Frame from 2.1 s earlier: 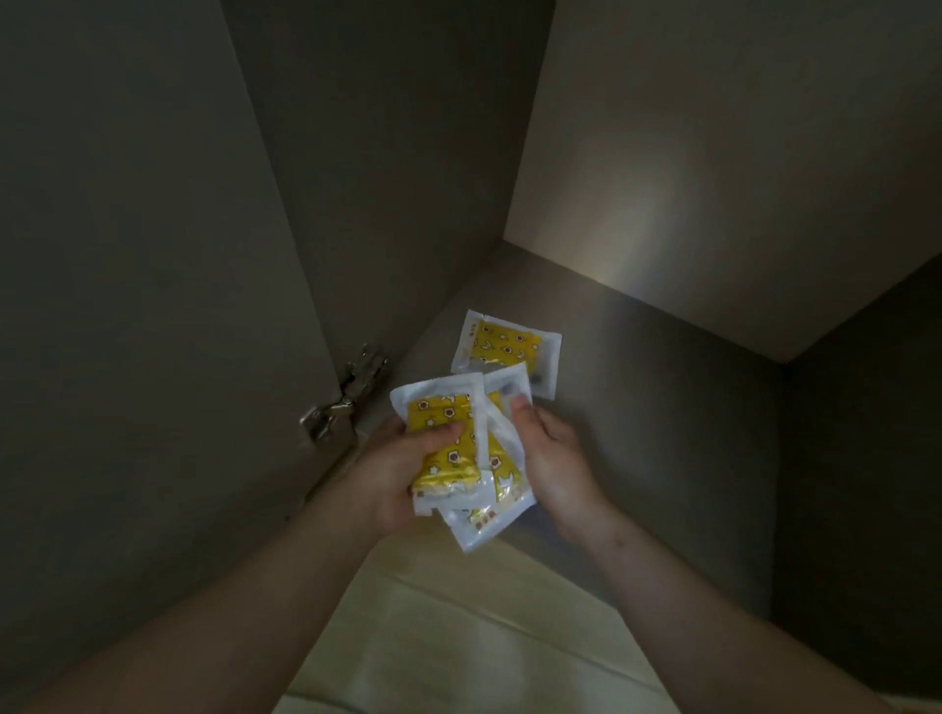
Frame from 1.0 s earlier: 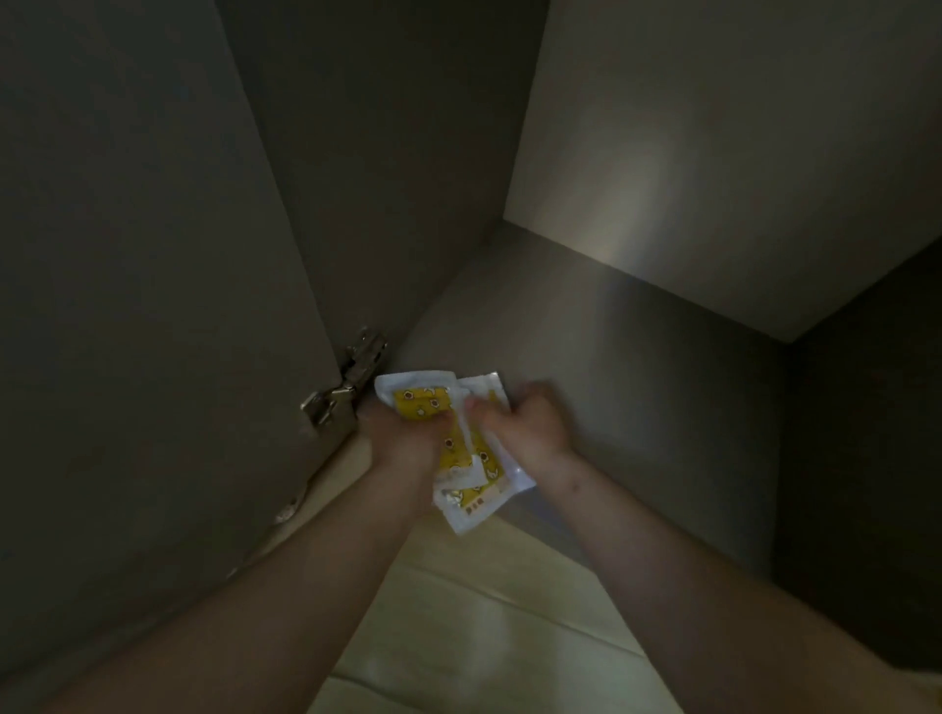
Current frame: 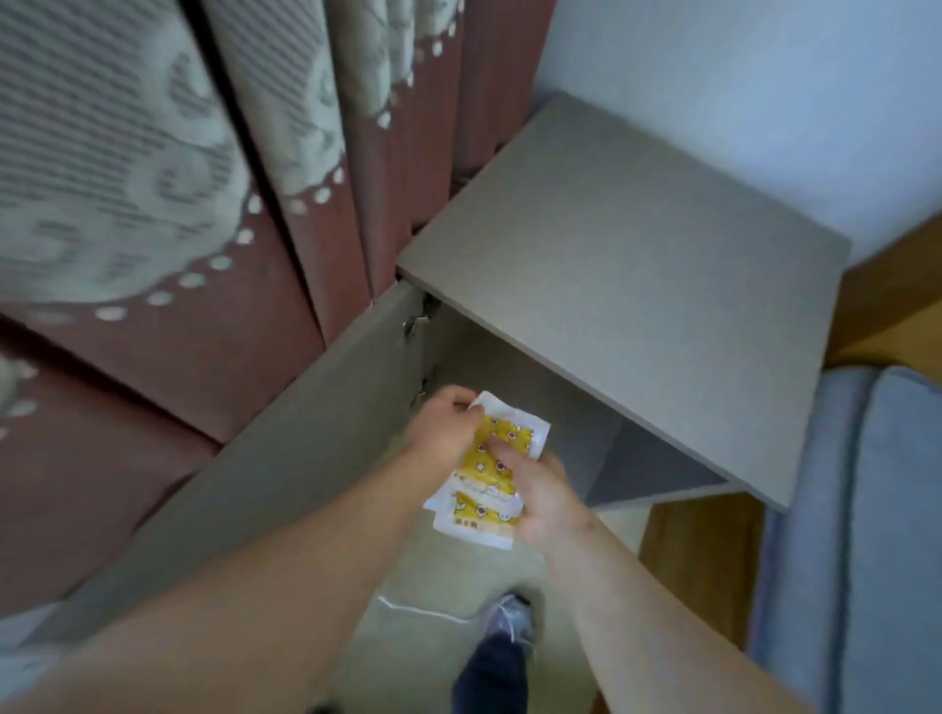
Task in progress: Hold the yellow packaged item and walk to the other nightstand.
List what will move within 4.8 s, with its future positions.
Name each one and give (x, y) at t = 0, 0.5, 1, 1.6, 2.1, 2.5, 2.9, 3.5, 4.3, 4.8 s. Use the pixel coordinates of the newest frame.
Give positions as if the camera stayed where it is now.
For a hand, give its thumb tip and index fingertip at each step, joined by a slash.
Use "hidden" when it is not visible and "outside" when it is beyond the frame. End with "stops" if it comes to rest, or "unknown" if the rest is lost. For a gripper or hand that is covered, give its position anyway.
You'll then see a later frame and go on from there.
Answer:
stack of yellow and white packets: (492, 468) (314, 650) (336, 665) (641, 713) outside outside hidden hidden hidden hidden
gray nightstand door: (272, 464) (253, 465) (279, 487) (473, 503) (758, 614) (807, 679) (807, 679) hidden hidden hidden
left hand: (479, 403)/(480, 393) (144, 577)/(165, 529) (155, 618)/(165, 593) (544, 639)/(561, 631) outside/(916, 687) unknown
right hand: (480, 448)/(481, 448) (297, 609)/(320, 599) (323, 626)/(342, 615) (651, 671)/(652, 659) outside/(928, 710) outside unknown

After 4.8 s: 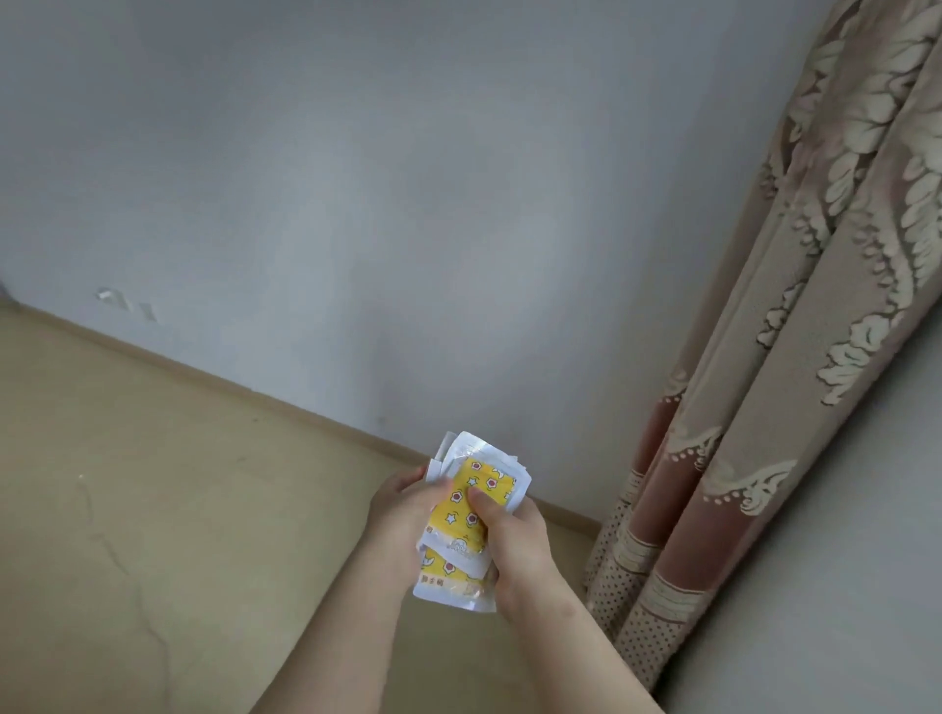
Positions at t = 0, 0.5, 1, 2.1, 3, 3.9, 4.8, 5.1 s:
stack of yellow and white packets: (469, 520) (399, 325) (325, 262) (117, 214) outside outside outside outside
left hand: (453, 486)/(450, 475) (391, 311)/(379, 308) (314, 251)/(301, 253) (103, 207)/(88, 211) outside outside outside outside
right hand: (466, 499)/(462, 491) (399, 314)/(396, 313) (325, 254)/(318, 251) (114, 206)/(108, 205) outside outside outside outside

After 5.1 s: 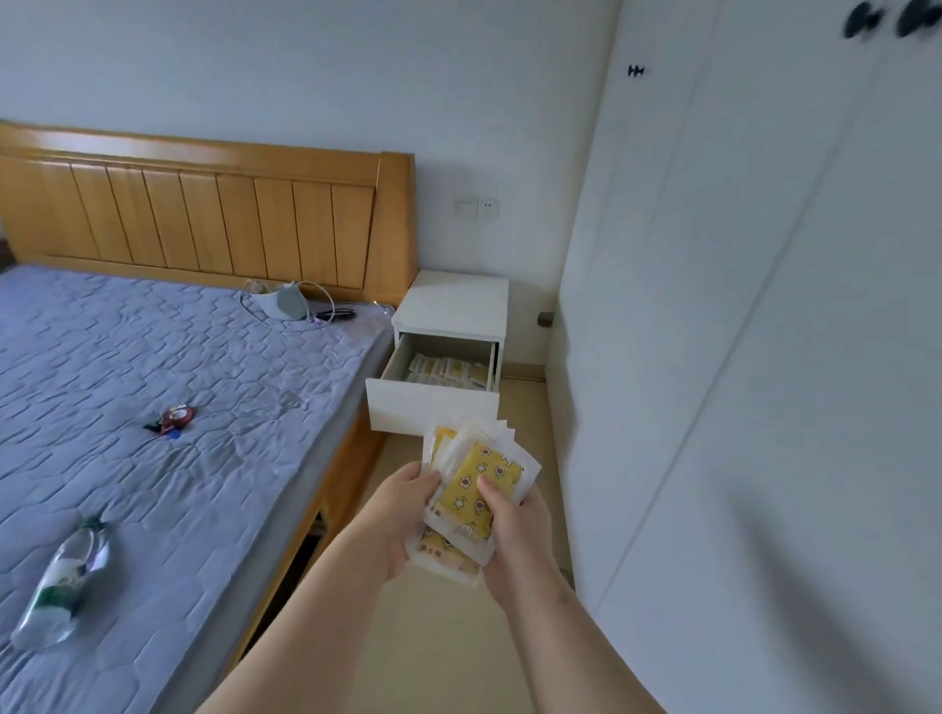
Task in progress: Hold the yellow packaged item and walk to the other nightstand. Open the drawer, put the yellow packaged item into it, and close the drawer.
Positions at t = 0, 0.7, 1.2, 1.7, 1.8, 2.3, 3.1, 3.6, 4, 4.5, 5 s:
stack of yellow and white packets: (471, 495) (446, 321) (435, 302) (434, 348) (433, 350) (442, 355) (437, 362) (435, 357) (439, 362) stops
left hand: (439, 473)/(459, 482) (433, 310)/(430, 311) (429, 295)/(429, 297) (429, 338)/(433, 339) (426, 338)/(433, 341) (432, 348)/(432, 349) (433, 353)/(434, 358) (423, 351)/(422, 350) (412, 354)/(413, 353) (420, 360)/(423, 354) (436, 351)/(436, 351)
right hand: (476, 484)/(473, 472) (449, 311)/(451, 311) (441, 296)/(441, 296) (440, 344)/(439, 343) (439, 347)/(438, 345) (450, 350)/(450, 350) (441, 360)/(442, 359) (440, 354)/(443, 352) stops

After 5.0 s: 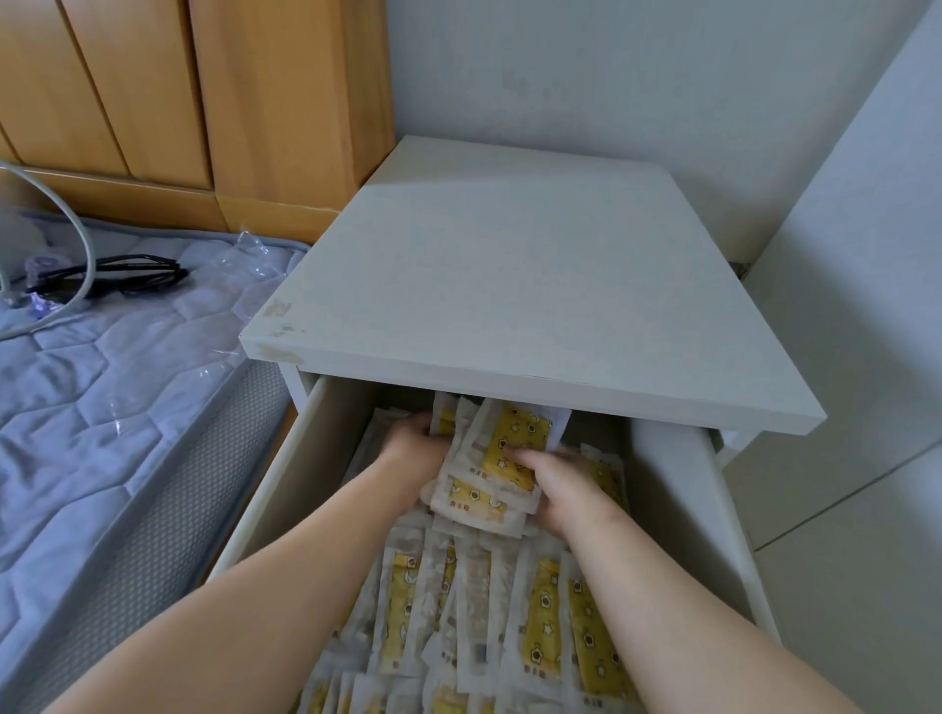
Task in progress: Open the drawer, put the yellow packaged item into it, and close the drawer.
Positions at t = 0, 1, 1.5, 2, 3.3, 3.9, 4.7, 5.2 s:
left hand: (462, 432)/(458, 424) (493, 508)/(475, 433) (496, 509)/(477, 434) (492, 502)/(485, 437) (460, 497)/(464, 490) (449, 611)/(442, 617) (470, 670)/(491, 577) outside/(504, 634)
right hand: (496, 449)/(505, 439) (539, 431)/(547, 423) (543, 465)/(589, 433) (527, 476)/(553, 440) (515, 490)/(510, 465) (513, 570)/(508, 553) (569, 641)/(547, 588) (540, 650)/(545, 591)

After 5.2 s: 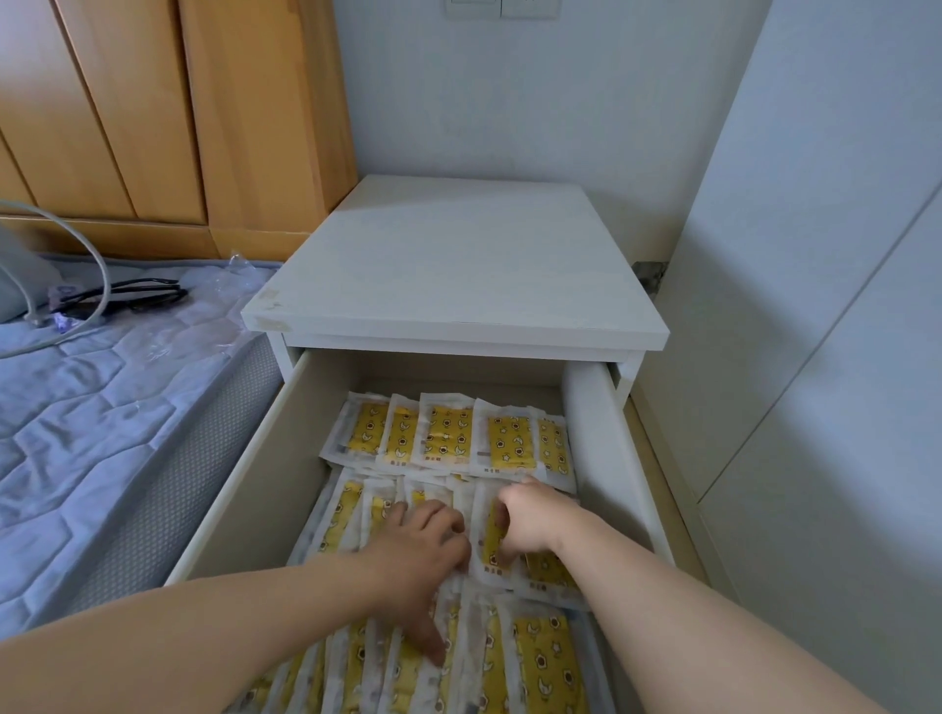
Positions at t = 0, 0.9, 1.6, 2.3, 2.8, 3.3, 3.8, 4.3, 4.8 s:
white nightstand drawer: (434, 545) (434, 545) (434, 545) (434, 545) (442, 556) (450, 539) (446, 502) (453, 489) (456, 490)
left hand: (449, 646)/(466, 547) (424, 489)/(428, 465) (385, 480)/(392, 449) (322, 683)/(354, 596) outside/(324, 657) (267, 680)/(340, 606) (349, 505)/(382, 460) (362, 440)/(406, 334) (402, 403)/(415, 278)
right hand: (494, 553)/(499, 514) (469, 517)/(475, 491) (468, 484)/(467, 460) outside/(464, 646) outside/(510, 696) (514, 678)/(507, 642) (506, 475)/(502, 467) (525, 459)/(498, 364) (482, 402)/(489, 291)

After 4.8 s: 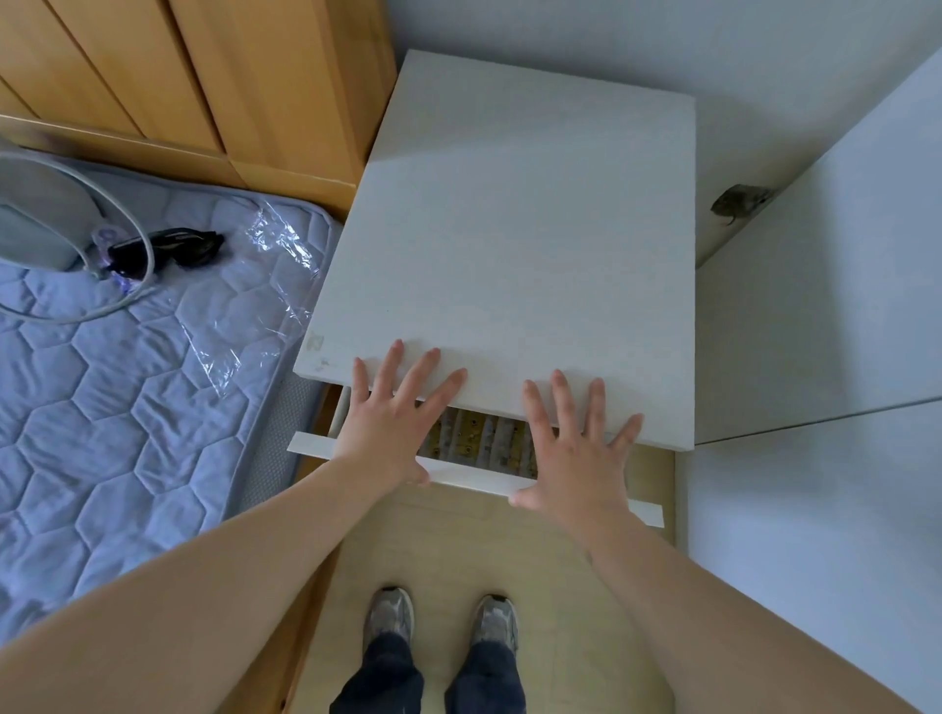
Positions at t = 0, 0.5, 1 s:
white nightstand drawer: (478, 456) (482, 445) (479, 434)
left hand: (437, 468)/(456, 352) (438, 438)/(459, 352) (415, 410)/(459, 352)
right hand: (504, 482)/(529, 370) (513, 457)/(528, 370) (537, 449)/(528, 372)

